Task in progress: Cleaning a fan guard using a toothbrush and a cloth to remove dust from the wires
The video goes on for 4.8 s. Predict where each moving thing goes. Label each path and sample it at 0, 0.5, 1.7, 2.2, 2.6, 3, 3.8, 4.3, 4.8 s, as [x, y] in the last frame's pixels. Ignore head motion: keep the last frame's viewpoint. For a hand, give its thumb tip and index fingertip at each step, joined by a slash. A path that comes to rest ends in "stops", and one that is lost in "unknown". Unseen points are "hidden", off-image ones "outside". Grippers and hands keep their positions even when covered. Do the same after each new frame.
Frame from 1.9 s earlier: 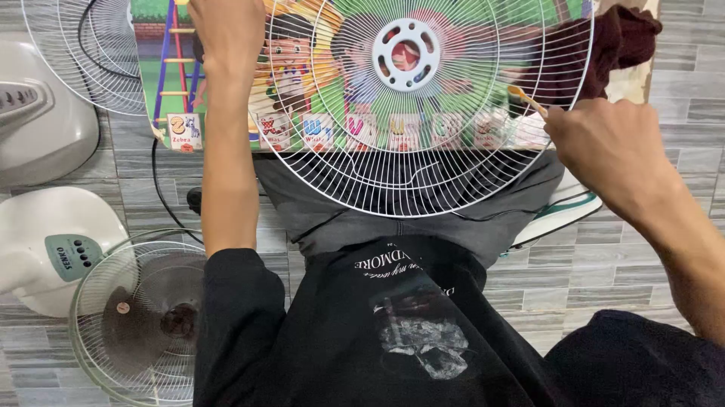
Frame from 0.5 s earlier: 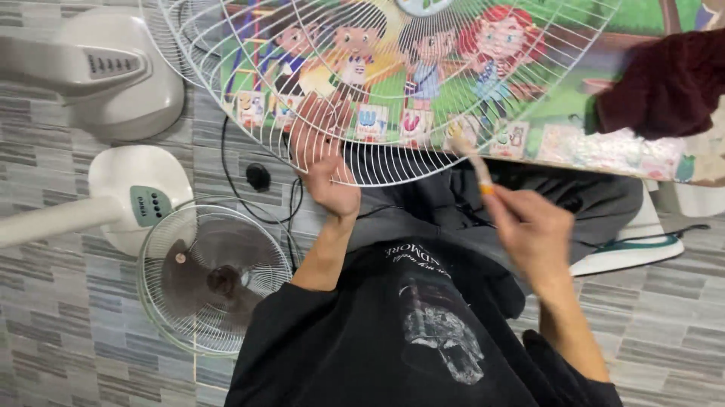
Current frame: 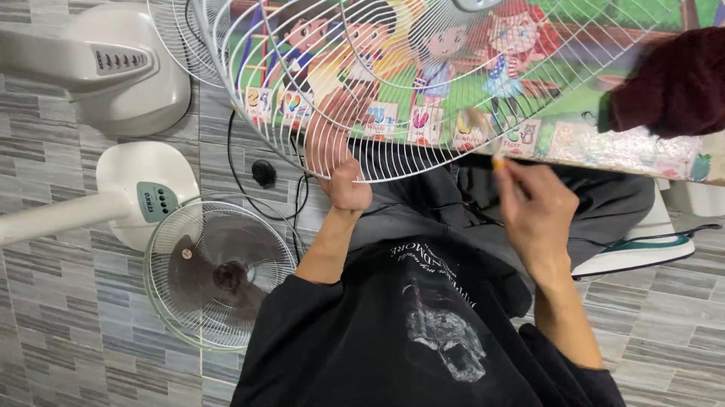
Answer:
white wire fan guard: [417, 40] [402, 52] [383, 67] [392, 68] [396, 64] [396, 64] [407, 48] [430, 48] [436, 46]
orange and white toothbrush: [491, 150] [484, 162] [444, 188] [425, 179] [465, 147] [470, 152] [527, 123] [465, 136] [567, 86]
left hand: [353, 168]/[351, 127] [355, 168]/[358, 147] [363, 180]/[350, 143] [363, 178]/[365, 174] [362, 175]/[368, 183] [354, 176]/[353, 155] [320, 141]/[319, 145] [299, 119]/[313, 127] [300, 118]/[264, 70]
right hand: [500, 168]/[501, 165] [494, 187]/[492, 190] [456, 210]/[458, 208] [437, 203]/[436, 202] [465, 174]/[465, 177] [475, 175]/[474, 177] [536, 151]/[533, 158] [501, 144]/[490, 138] [605, 78]/[608, 74]

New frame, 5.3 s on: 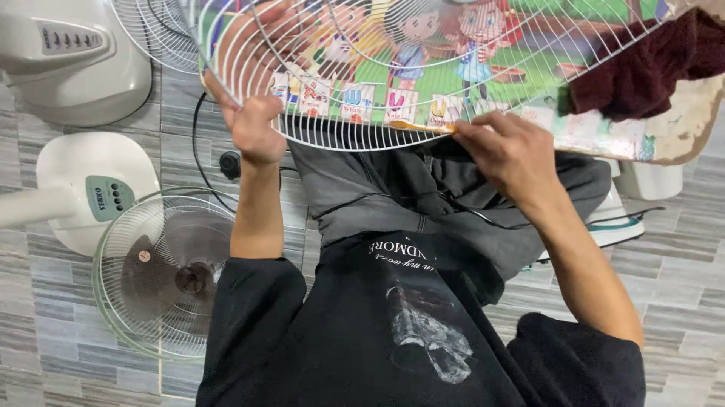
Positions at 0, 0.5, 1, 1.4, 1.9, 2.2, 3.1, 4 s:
white wire fan guard: [419, 34] [393, 37] [402, 35] [426, 21] [432, 6] outside outside outside
orange and white toothbrush: [436, 129] [489, 137] [461, 152] [510, 118] [499, 101] [522, 94] [687, 23] outside
left hand: [271, 101]/[244, 55] [267, 125]/[254, 88] [289, 144]/[232, 87] [282, 145]/[248, 107] [266, 117]/[254, 86] [275, 98]/[271, 115] [251, 141]/[205, 87] [241, 123]/[205, 107]
right hand: [461, 129]/[461, 126] [504, 159]/[502, 167] [470, 174]/[471, 179] [519, 161]/[522, 141] [531, 99]/[532, 91] [560, 83]/[551, 88] [692, 56]/[691, 60] outside

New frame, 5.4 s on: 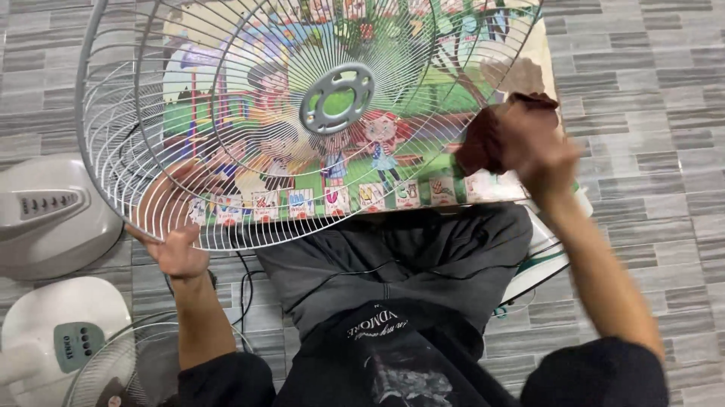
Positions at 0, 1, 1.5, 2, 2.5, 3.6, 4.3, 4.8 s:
white wire fan guard: [323, 96] [319, 108] [343, 105] [330, 89] [342, 108] [323, 102] [331, 25] [340, 113]
orange and white toothbrush: [498, 104] [505, 107] outside [534, 57] outside [451, 155] [609, 22] hidden
left hand: [192, 225]/[195, 237] [164, 253]/[126, 240] [200, 244]/[181, 212] [195, 228]/[173, 219] [198, 238]/[196, 196] [209, 225]/[198, 220] [276, 210]/[267, 182] [149, 144]/[156, 112]
right hand: [514, 119]/[503, 112] [521, 132]/[523, 120] outside [569, 67]/[572, 61] outside [479, 175]/[473, 174] [571, 27]/[554, 12] unknown

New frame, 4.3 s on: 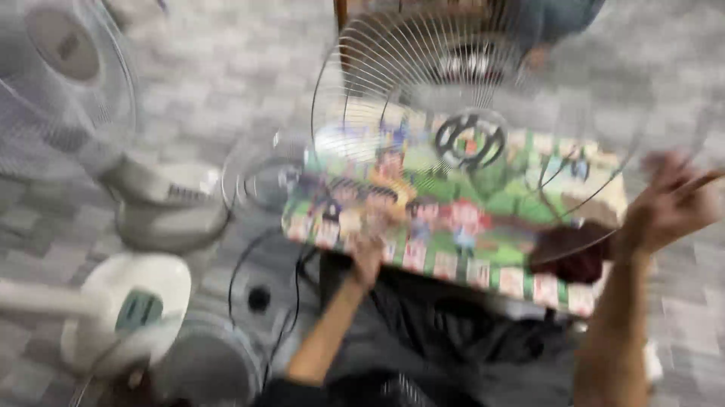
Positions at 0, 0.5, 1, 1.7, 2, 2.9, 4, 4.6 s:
white wire fan guard: [470, 136] [470, 182] [455, 182] [447, 185] [443, 186] [442, 188] [436, 187] [435, 186]
orange and white toothbrush: [700, 181] hidden hidden [546, 265] [512, 277] [517, 267] [498, 264] [495, 265]
left hand: [374, 248]/[376, 225] [346, 160]/[354, 146] [346, 165]/[350, 153] [354, 169]/[355, 162] [349, 170]/[352, 163] [348, 167]/[350, 160] [342, 174]/[345, 166] [339, 174]/[342, 167]

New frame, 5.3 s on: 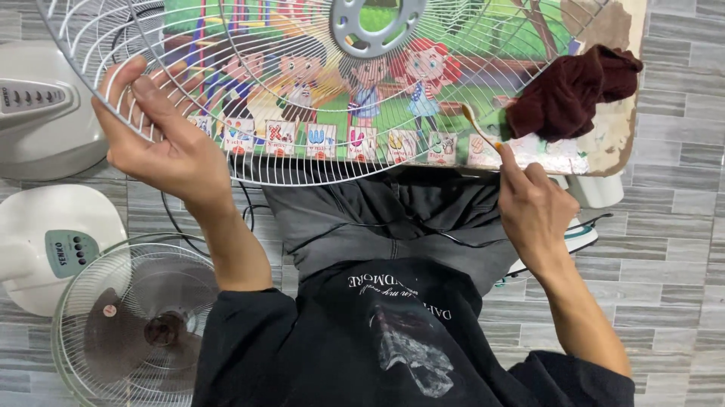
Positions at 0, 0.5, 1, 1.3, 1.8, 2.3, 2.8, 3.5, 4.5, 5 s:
white wire fan guard: [351, 40] [351, 44] [351, 50] [352, 57] [352, 55] [360, 52] [362, 60] [365, 45] [353, 13] [364, 6]
orange and white toothbrush: [485, 132] [444, 149] [369, 167] [359, 182] [334, 173] [303, 175] [357, 194] [373, 177] [513, 97] outside
left hand: [142, 75]/[133, 56] [144, 73]/[134, 52] [148, 78]/[139, 58] [148, 78]/[138, 58] [142, 81]/[130, 60] [156, 82]/[142, 58] [152, 90]/[139, 65] [152, 89]/[141, 68] [143, 83]/[142, 66] [137, 79]/[137, 61]
right hand: [512, 161]/[503, 140] [457, 183]/[454, 161] [391, 199]/[390, 178] [375, 217]/[372, 196] [363, 207]/[358, 186] [335, 212]/[327, 188] [378, 223]/[374, 213] [405, 205]/[398, 187] [550, 126]/[536, 103] outside

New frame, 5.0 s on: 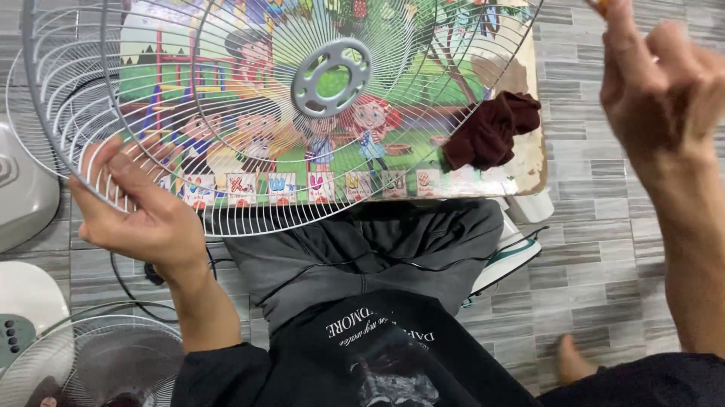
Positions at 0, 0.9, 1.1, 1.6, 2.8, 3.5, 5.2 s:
white wire fan guard: [312, 77] [325, 77] [327, 89] [315, 83] [317, 84] [307, 92] [341, 92]
orange and white toothbrush: [597, 6] [557, 58] [524, 96] [466, 163] [304, 233] [280, 181] [571, 114]
left hand: [110, 154]/[111, 138] [112, 156]/[115, 143] [109, 166]/[111, 148] [100, 173]/[112, 158] [102, 194]/[109, 174] [90, 192]/[107, 151] [126, 217]/[119, 195]
right hand: [610, 20]/outside [593, 79]/[585, 62] outside [498, 193]/[493, 191] [332, 259]/[319, 246] [306, 178]/[283, 172] [597, 108]/[586, 82]

